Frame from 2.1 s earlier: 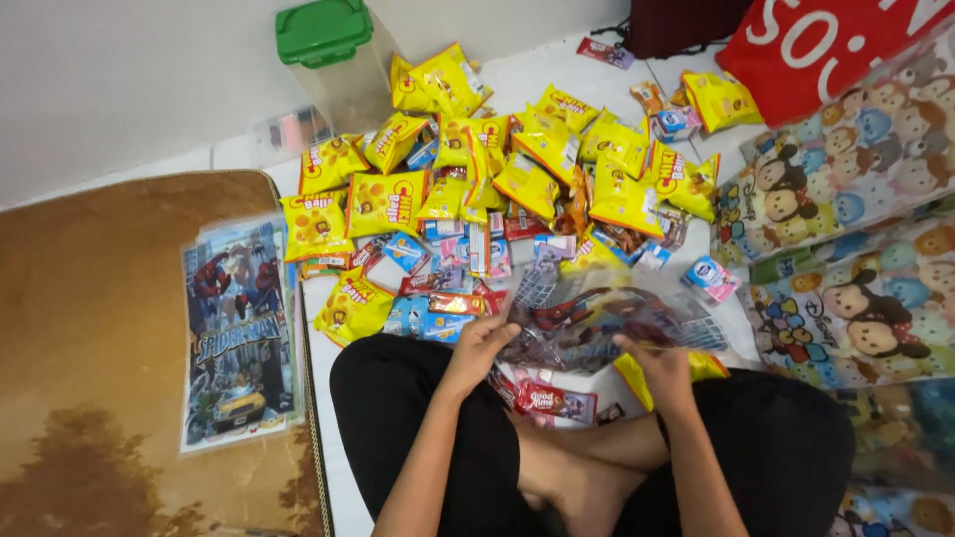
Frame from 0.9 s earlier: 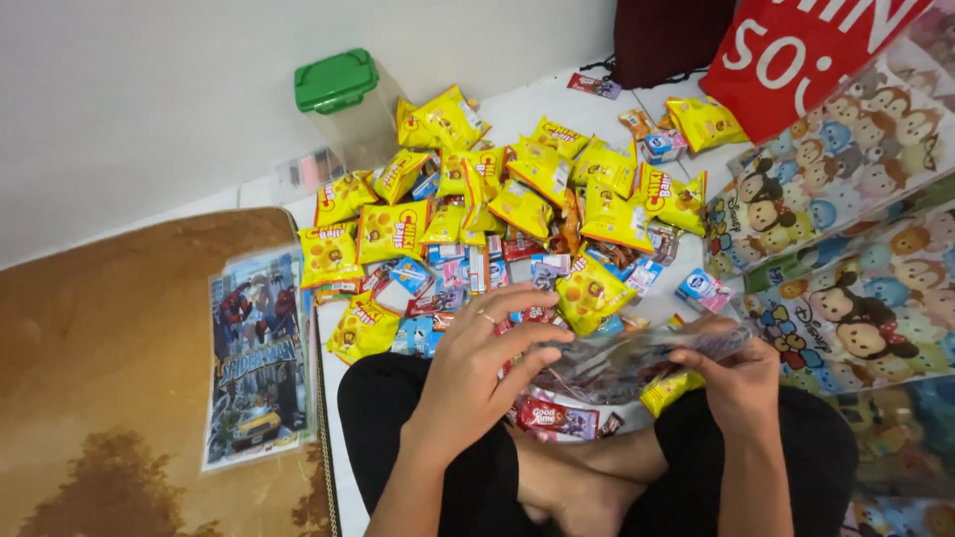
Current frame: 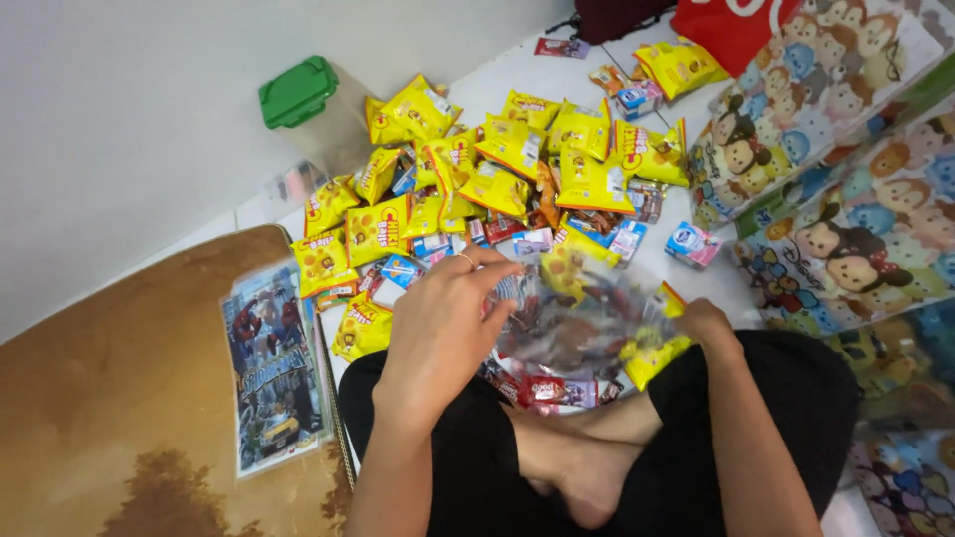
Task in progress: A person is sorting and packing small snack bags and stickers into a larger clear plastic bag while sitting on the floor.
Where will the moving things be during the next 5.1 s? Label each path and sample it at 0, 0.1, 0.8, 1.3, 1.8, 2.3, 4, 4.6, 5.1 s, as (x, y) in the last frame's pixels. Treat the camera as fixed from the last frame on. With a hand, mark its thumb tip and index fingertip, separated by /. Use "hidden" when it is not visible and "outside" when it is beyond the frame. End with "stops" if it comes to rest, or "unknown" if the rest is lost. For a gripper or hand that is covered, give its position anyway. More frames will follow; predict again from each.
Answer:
clear Spider-Man plastic bag: (575, 316) (565, 330) (530, 344) (509, 351) (544, 325) (590, 280) (875, 410) hidden hidden
yellow Chiki Balls snack bag: (657, 343) (656, 331) (673, 265) (561, 340) (578, 341) (604, 316) outside hidden hidden
left hand: (509, 306)/(520, 271) (510, 307)/(517, 269) (489, 306)/(509, 270) (481, 302)/(509, 266) (473, 272)/(497, 255) (553, 358)/(525, 291) (492, 340)/(487, 322) (317, 374)/(297, 361) (332, 341)/(299, 332)
right hand: (669, 324)/(696, 311) (651, 327)/(691, 309) (681, 315)/(740, 222) (618, 322)/(627, 226) (586, 376)/(593, 339) (579, 345)/(599, 317) outside (625, 379)/(630, 323) unknown

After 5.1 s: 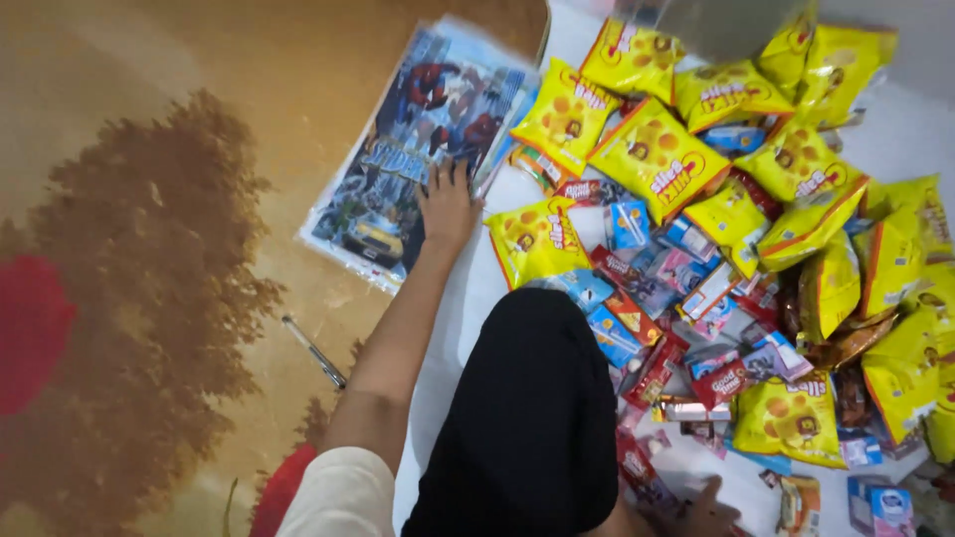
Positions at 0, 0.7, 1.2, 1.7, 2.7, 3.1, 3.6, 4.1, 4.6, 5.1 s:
clear Spider-Man plastic bag: (410, 157) (413, 159) (490, 195) outside (804, 443) (792, 452) (806, 455) (825, 472) (795, 446) (780, 452)
left hand: (481, 203)/(464, 162) (464, 190)/(456, 171) (520, 208)/(553, 195) outside (685, 445)/(683, 420) (653, 418)/(645, 398) (682, 441)/(689, 416) (709, 524)/(738, 453) (716, 469)/(710, 463) (657, 455)/(713, 443)

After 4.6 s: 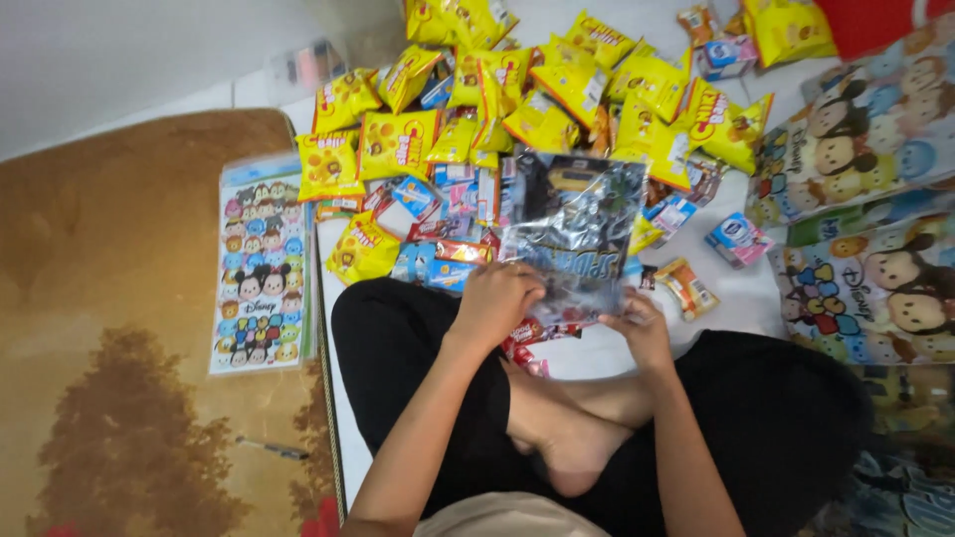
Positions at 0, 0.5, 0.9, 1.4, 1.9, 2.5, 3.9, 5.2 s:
clear Spider-Man plastic bag: (571, 236) (549, 247) (547, 243) (533, 241) (515, 234) (527, 241) stops
blue and pink milk carton: (671, 218) (671, 218) (667, 230) (660, 250) (550, 300) (552, 299) (558, 300) hidden
small red snack packet: (618, 305) (618, 305) (618, 305) (618, 305) (618, 305) (618, 305) (572, 305) hidden
small orange snack packet: (685, 286) (685, 286) (685, 286) (685, 286) (685, 286) (685, 286) (685, 286) (534, 305)
left hand: (540, 293)/(540, 293) (506, 317)/(530, 278) (502, 326)/(526, 271) (491, 312)/(511, 265) (493, 313)/(499, 268) (504, 315)/(513, 267) stops
right hand: (593, 317)/(606, 304) (657, 291)/(658, 267) (662, 211)/(671, 202) (659, 256)/(699, 225) (546, 307)/(553, 280) (617, 284)/(610, 261) (586, 303)/(586, 284) (551, 308)/(549, 276)

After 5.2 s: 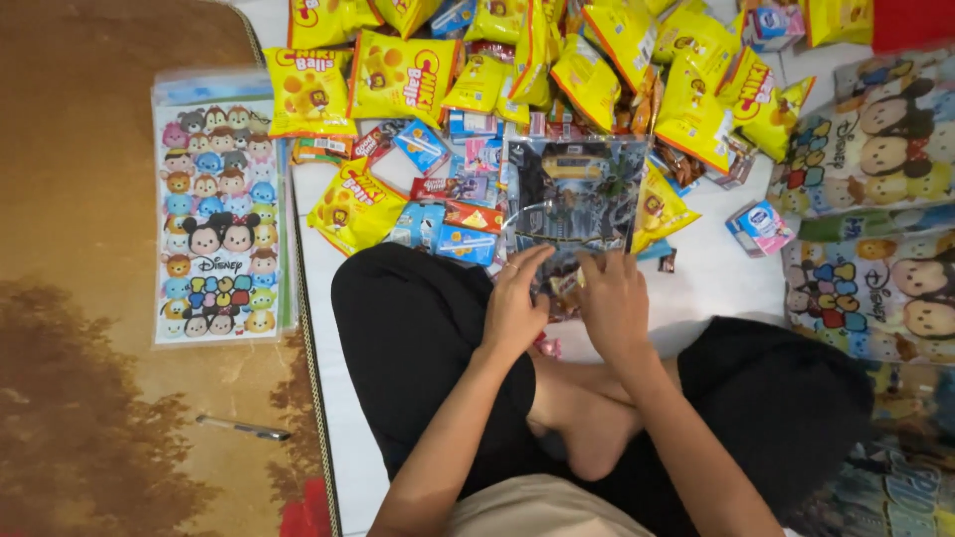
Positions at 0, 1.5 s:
right hand: (580, 291)/(584, 257) (718, 122)/(741, 113)

